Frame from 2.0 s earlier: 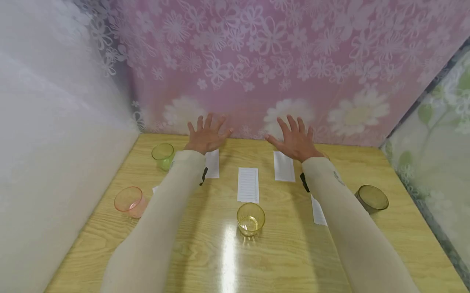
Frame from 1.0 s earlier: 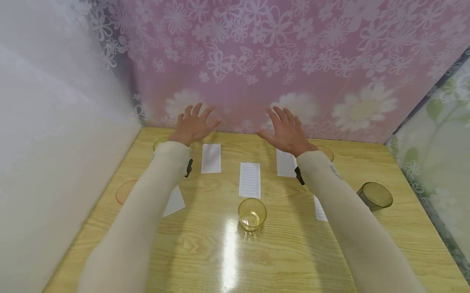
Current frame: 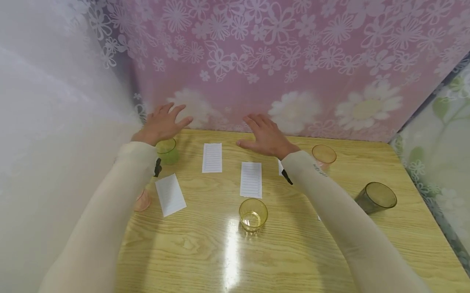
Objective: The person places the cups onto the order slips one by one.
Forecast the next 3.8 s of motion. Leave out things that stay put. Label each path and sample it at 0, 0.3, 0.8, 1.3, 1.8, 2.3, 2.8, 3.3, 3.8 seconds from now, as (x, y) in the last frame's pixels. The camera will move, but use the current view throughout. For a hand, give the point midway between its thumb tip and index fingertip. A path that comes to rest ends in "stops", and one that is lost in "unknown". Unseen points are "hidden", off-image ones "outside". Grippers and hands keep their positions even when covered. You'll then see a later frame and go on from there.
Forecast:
left hand: (194, 111) (186, 114) (177, 120) (172, 131) (171, 141) (172, 144) unknown
right hand: (245, 130) (239, 134) (233, 139) (226, 144) (220, 150) (218, 155) (219, 156) unknown

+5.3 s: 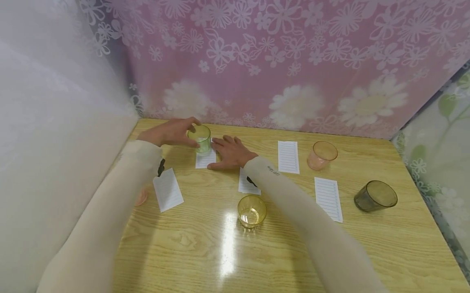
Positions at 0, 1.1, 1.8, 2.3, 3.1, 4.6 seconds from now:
left hand: (206, 135) (210, 139) (195, 136) (181, 140) (163, 153) (146, 169)

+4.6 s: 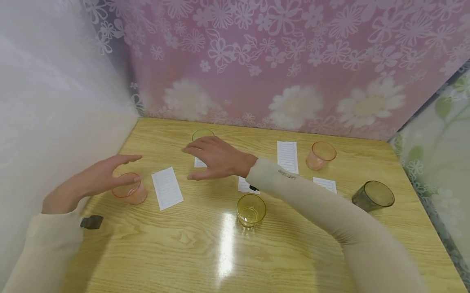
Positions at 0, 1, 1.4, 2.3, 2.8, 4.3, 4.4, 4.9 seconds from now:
pink translucent cup: (130, 189) (130, 189) (130, 189) (130, 189) (129, 184) (133, 182) (136, 181) (144, 180)
white order slip: (167, 188) (167, 188) (167, 188) (167, 188) (167, 189) (162, 189) (162, 189) (159, 192)
left hand: (147, 167) (141, 175) (140, 179) (138, 183) (137, 185) (143, 181) (145, 181) (153, 179)
right hand: (191, 163) (176, 178) (174, 181) (173, 184) (174, 184) (174, 188) (174, 189) (170, 190)

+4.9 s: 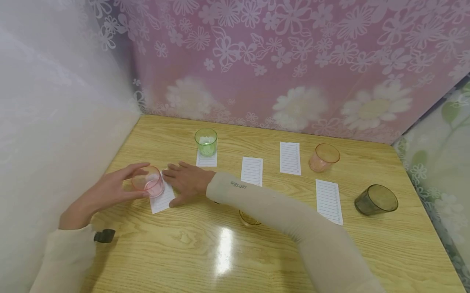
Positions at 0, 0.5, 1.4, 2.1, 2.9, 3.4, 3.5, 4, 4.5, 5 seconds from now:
left hand: (155, 178) (159, 179) (157, 168) (176, 165) (208, 170) (225, 177) (229, 179) (245, 198) (257, 207) (259, 211)
right hand: (171, 189) (170, 190) (178, 183) (195, 168) (230, 158) (246, 159) (249, 159) (260, 166) (263, 172) unknown

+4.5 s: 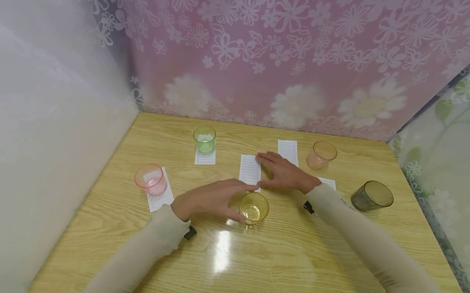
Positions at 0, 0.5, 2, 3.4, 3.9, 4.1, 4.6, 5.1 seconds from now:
yellow translucent cup: (253, 208) (254, 208) (245, 170) (247, 167) stops
white order slip: (250, 171) hidden (245, 183) (245, 183) (251, 187) stops
left hand: (256, 204) (258, 207) (247, 169) (247, 165) (247, 164) (248, 160) (258, 151) (269, 142)

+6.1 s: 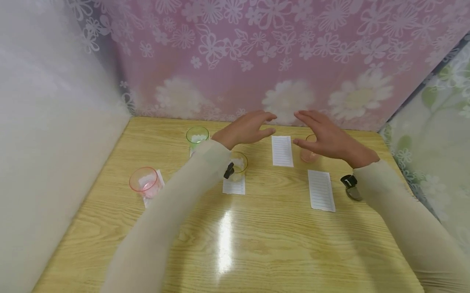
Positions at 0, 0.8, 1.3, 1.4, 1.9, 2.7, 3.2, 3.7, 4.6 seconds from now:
left hand: (280, 125) (285, 133) (284, 143) (283, 144) (281, 148) (279, 154) (278, 155) (279, 156) (282, 156)
right hand: (298, 129) (316, 128) (322, 132) (322, 133) (321, 136) (320, 142) (320, 145) (320, 145) (315, 141)

